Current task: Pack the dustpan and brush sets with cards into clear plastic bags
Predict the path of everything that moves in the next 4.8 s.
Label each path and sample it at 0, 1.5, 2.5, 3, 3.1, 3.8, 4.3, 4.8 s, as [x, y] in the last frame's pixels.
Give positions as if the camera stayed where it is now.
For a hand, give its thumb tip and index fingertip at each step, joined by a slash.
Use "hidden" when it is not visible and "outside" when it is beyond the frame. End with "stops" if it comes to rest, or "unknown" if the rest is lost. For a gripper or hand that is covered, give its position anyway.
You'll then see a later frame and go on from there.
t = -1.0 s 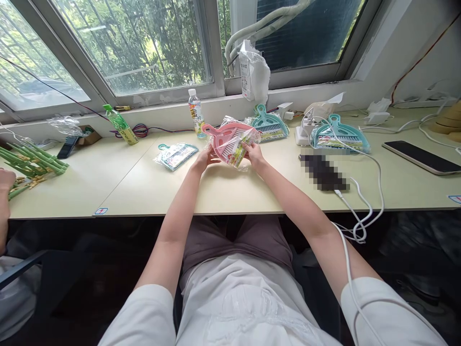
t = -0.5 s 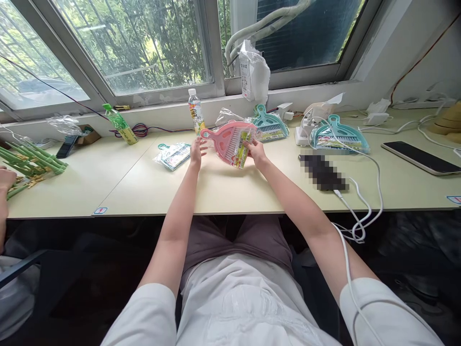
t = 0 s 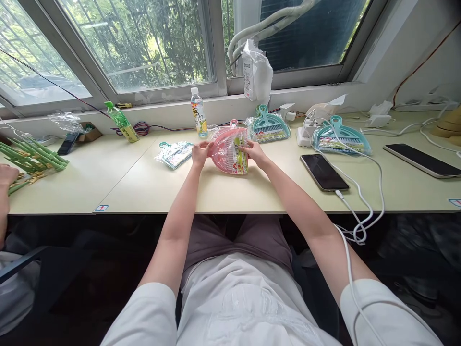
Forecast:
pink dustpan: [228, 154] [241, 139] [233, 147] [233, 151] [233, 151] [233, 152] [229, 150] [230, 147]
pink hand brush: [227, 154] [237, 141] [229, 150] [231, 155] [231, 155] [230, 156] [227, 153] [233, 149]
colorful printed card: [241, 157] [250, 148] [248, 144] [276, 143] [276, 145] [273, 156] stops
clear plastic bag: [219, 147] [180, 150] stops
left hand: [216, 141]/[212, 145] [192, 136]/[181, 129] [217, 145]/[217, 142] [216, 144]/[219, 143] [216, 144]/[219, 143] [218, 143]/[219, 146] [213, 139]/[209, 137] [227, 145]/[227, 135]
right hand: [235, 147]/[238, 144] [248, 136]/[251, 138] [255, 128]/[249, 138] [276, 124]/[269, 126] unknown

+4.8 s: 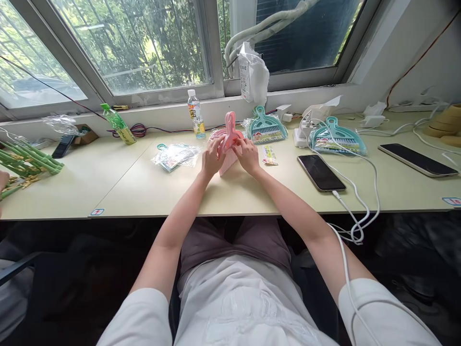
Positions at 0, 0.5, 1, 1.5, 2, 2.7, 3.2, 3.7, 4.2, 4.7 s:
pink dustpan: [228, 148] [230, 150] [230, 149] [231, 149] [228, 148] [213, 142] [221, 154] [230, 167] [240, 169] [239, 169]
pink hand brush: [230, 150] [234, 150] [236, 151] [237, 151] [233, 146] [245, 136] [250, 167] [246, 165] [243, 171] [239, 170]
left hand: [225, 146]/[225, 136] [228, 149]/[228, 139] [229, 145]/[230, 136] [229, 144]/[232, 136] [227, 146]/[226, 138] [192, 141]/[199, 141] unknown
right hand: [232, 145]/[233, 141] [228, 142]/[233, 144] [230, 140]/[238, 144] [231, 138]/[237, 141] [229, 141]/[232, 141] [243, 127]/[242, 133] [246, 158]/[251, 158] [242, 153]/[245, 153] [235, 162]/[238, 163] [229, 161]/[230, 159]

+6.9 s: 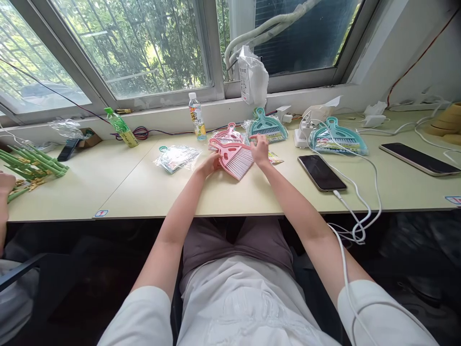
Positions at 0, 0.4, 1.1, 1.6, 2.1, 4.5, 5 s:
pink dustpan: [236, 159] [229, 154] [226, 150] [226, 152] [228, 151] [228, 144] [230, 145]
pink hand brush: [234, 161] [228, 156] [224, 151] [225, 154] [225, 151] [227, 145] [229, 145]
colorful printed card: [274, 158] [267, 159] [252, 160] [243, 141] [239, 156] [236, 147] [239, 147]
left hand: [225, 157]/[226, 152] [220, 151]/[218, 146] [224, 154]/[218, 144] [226, 155]/[223, 145] [230, 161]/[225, 146] [218, 142]/[217, 138] [199, 158]/[198, 151]
right hand: [252, 143]/[248, 139] [251, 157]/[249, 151] [250, 161]/[249, 153] [237, 142]/[245, 127] [236, 154]/[244, 135] [233, 150]/[239, 144] [236, 150]/[241, 144]

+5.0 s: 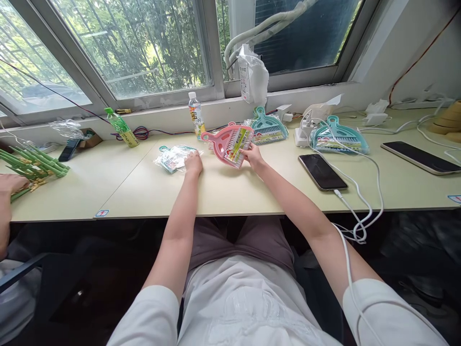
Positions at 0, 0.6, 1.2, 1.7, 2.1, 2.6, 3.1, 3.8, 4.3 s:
clear plastic bag: [179, 156] [185, 143] [184, 135] [187, 147] [182, 153] [181, 151] [180, 148] [181, 129] [185, 121]
left hand: [200, 158]/[198, 151] [205, 152]/[214, 144] [206, 153]/[217, 144] [211, 158]/[217, 161] [205, 152]/[206, 150] [200, 160]/[205, 159] [199, 150]/[202, 147] [198, 149]/[203, 136] [198, 146]/[204, 133]
right hand: [236, 149]/[241, 143] [241, 147]/[247, 141] [244, 148]/[248, 142] [245, 149]/[249, 142] [243, 150]/[246, 143] [242, 151]/[245, 144] [236, 155]/[238, 147] [238, 149]/[243, 142] [236, 149]/[241, 142]

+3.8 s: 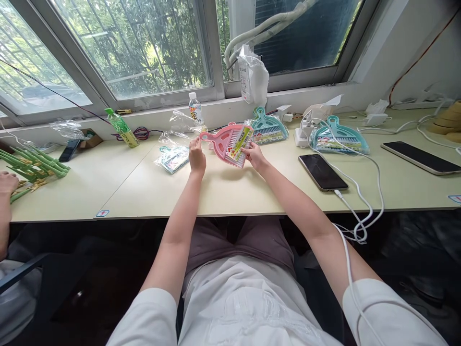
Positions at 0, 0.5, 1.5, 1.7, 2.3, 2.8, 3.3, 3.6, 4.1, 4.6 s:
clear plastic bag: [181, 130] [185, 121] [193, 117] [194, 128] [200, 132] [199, 130] [205, 121] [209, 119] [210, 121] [221, 129]
left hand: [198, 149]/[204, 136] [198, 146]/[204, 134] [205, 144]/[208, 126] [207, 139]/[198, 122] [199, 136]/[197, 134] [201, 139]/[199, 132] [216, 141]/[220, 139] [218, 145]/[222, 144] [215, 142]/[215, 139] [222, 144]/[227, 145]

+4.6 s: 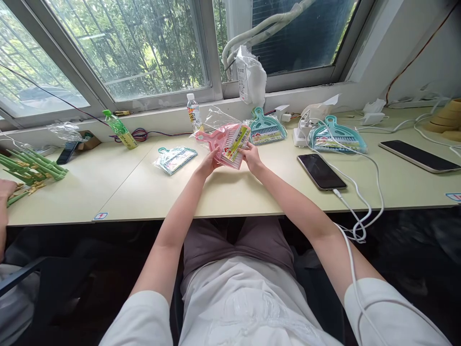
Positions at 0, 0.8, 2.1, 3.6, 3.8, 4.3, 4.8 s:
pink dustpan: [227, 143] [229, 141] [233, 144] [233, 146] [231, 145] [237, 134] [237, 135]
pink hand brush: [225, 144] [226, 143] [231, 147] [230, 148] [229, 146] [234, 137] [235, 137]
colorful printed card: [237, 144] [239, 144] [243, 155] [241, 156] [240, 153] [245, 145] [244, 146]
clear plastic bag: [219, 130] [226, 137] [227, 142] [229, 142] [229, 140] [232, 133] [234, 137]
left hand: [221, 145]/[226, 145] [231, 153]/[226, 137] [237, 161]/[228, 138] [233, 160]/[225, 140] [232, 159]/[223, 138] [235, 152]/[242, 153] [232, 149]/[238, 148]
right hand: [233, 147]/[239, 142] [236, 147]/[241, 142] [247, 142]/[251, 141] [243, 144]/[248, 140] [239, 148]/[244, 140] [242, 140]/[251, 135] [241, 142]/[248, 138]

